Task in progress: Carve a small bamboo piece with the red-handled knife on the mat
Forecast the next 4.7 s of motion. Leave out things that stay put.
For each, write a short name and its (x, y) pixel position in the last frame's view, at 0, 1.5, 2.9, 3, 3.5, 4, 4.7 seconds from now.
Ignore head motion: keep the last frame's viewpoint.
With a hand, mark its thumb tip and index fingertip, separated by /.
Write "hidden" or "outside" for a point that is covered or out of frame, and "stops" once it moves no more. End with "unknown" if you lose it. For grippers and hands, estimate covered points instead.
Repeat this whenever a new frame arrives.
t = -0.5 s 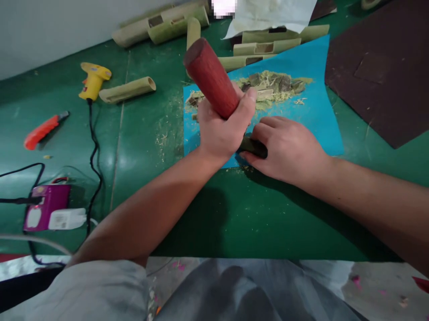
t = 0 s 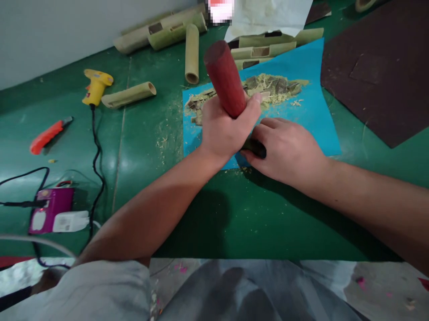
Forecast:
red-handled carving knife: (229, 91) (221, 91) (230, 92) (214, 84) (219, 91) (217, 92) (222, 94)
left hand: (270, 89)/(243, 120) (271, 81)/(241, 117) (270, 93)/(240, 124) (263, 82)/(232, 122) (272, 80)/(243, 117) (265, 88)/(242, 118) (263, 88)/(244, 117)

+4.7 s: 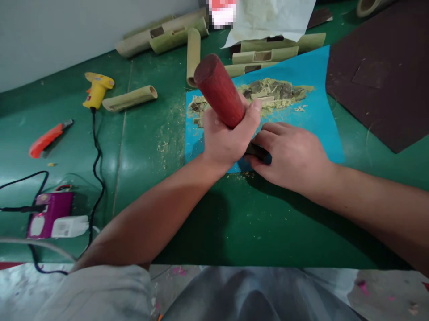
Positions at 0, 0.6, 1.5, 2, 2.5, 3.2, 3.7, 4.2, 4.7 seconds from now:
red-handled carving knife: (225, 100) (216, 86) (222, 100) (222, 99) (219, 91) (228, 94) (217, 91) (208, 67) (224, 78)
small dark green bamboo piece: (252, 149) (244, 150) (249, 150) (250, 150) (249, 148) (253, 146) (251, 148) (239, 147) (237, 147)
left hand: (268, 94)/(247, 122) (257, 95)/(230, 126) (268, 96)/(244, 123) (264, 91)/(243, 125) (263, 76)/(240, 116) (263, 92)/(238, 124) (266, 83)/(239, 117) (277, 69)/(240, 116) (276, 99)/(246, 119)
right hand: (251, 154)/(254, 150) (245, 157)/(248, 157) (248, 155)/(251, 154) (246, 155)/(251, 155) (250, 152)/(252, 152) (253, 151)/(255, 150) (249, 154)/(256, 150) (253, 145)/(246, 139) (262, 144)/(247, 134)

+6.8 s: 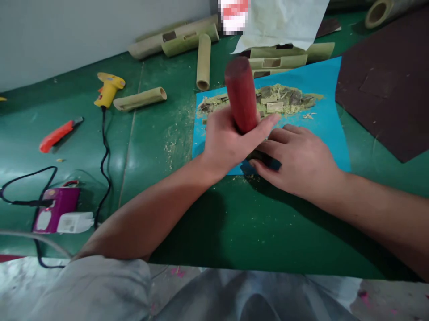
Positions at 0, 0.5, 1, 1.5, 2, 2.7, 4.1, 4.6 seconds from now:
red-handled carving knife: (244, 106) (240, 114) (232, 110) (235, 105) (227, 106) (244, 113) (237, 104) (235, 102)
small dark green bamboo piece: (257, 156) (256, 160) (253, 156) (252, 155) (251, 155) (256, 160) (249, 159) (252, 157)
left hand: (277, 115)/(253, 131) (282, 112)/(251, 136) (271, 111)/(250, 130) (267, 104)/(244, 131) (260, 107)/(247, 129) (278, 115)/(245, 136) (277, 108)/(250, 128) (277, 101)/(250, 129)
right hand: (255, 157)/(257, 157) (252, 163)/(254, 160) (250, 163)/(256, 160) (251, 161)/(257, 163) (251, 163)/(257, 164) (250, 162)/(251, 161) (248, 164)/(252, 166) (250, 164)/(255, 163)

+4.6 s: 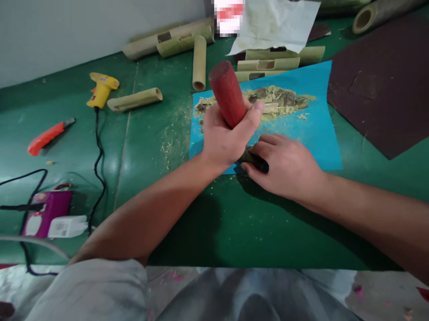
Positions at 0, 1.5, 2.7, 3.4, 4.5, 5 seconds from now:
red-handled carving knife: (231, 103) (232, 110) (233, 103) (224, 99) (230, 106) (207, 97)
small dark green bamboo piece: (249, 157) (249, 159) (248, 155) (248, 156) (245, 161) (249, 148)
left hand: (271, 102)/(246, 129) (272, 109)/(249, 130) (273, 102)/(246, 128) (267, 95)/(245, 123) (274, 113)/(243, 135) (239, 88)/(228, 118)
right hand: (246, 163)/(252, 162) (244, 165)/(247, 163) (245, 162)/(251, 162) (248, 163)/(254, 163) (244, 166)/(250, 166) (260, 152)/(260, 150)

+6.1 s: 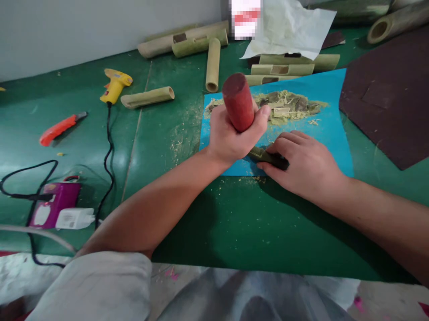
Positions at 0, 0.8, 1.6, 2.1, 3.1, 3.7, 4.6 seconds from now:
red-handled carving knife: (240, 110) (234, 101) (227, 95) (235, 101) (245, 103) (239, 104) (222, 97)
left hand: (276, 105)/(251, 126) (274, 98)/(247, 125) (258, 92)/(245, 114) (269, 97)/(247, 121) (275, 103)/(248, 127) (270, 100)/(245, 125) (258, 105)/(232, 122)

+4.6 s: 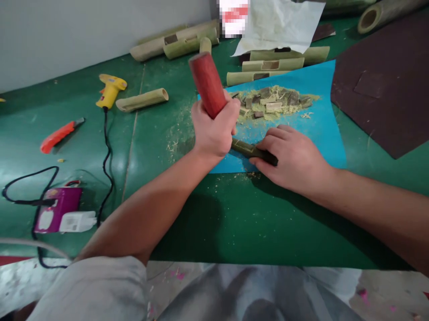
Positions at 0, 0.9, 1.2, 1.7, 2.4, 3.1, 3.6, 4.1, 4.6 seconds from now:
red-handled carving knife: (212, 95) (226, 94) (220, 91) (230, 88) (228, 96) (180, 57) (214, 79) (212, 80) (214, 84)
left hand: (246, 100)/(224, 119) (257, 91)/(239, 117) (258, 85)/(240, 113) (263, 88)/(237, 120) (267, 92)/(240, 123) (237, 45)/(213, 98) (258, 74)/(240, 106) (258, 67)/(237, 108) (257, 72)/(243, 113)
right hand: (251, 159)/(257, 160) (252, 158)/(258, 159) (251, 159)/(257, 158) (252, 158)/(258, 160) (253, 159)/(258, 159) (264, 147)/(261, 141) (270, 144)/(261, 140) (273, 147)/(263, 142) (277, 150)/(264, 143)

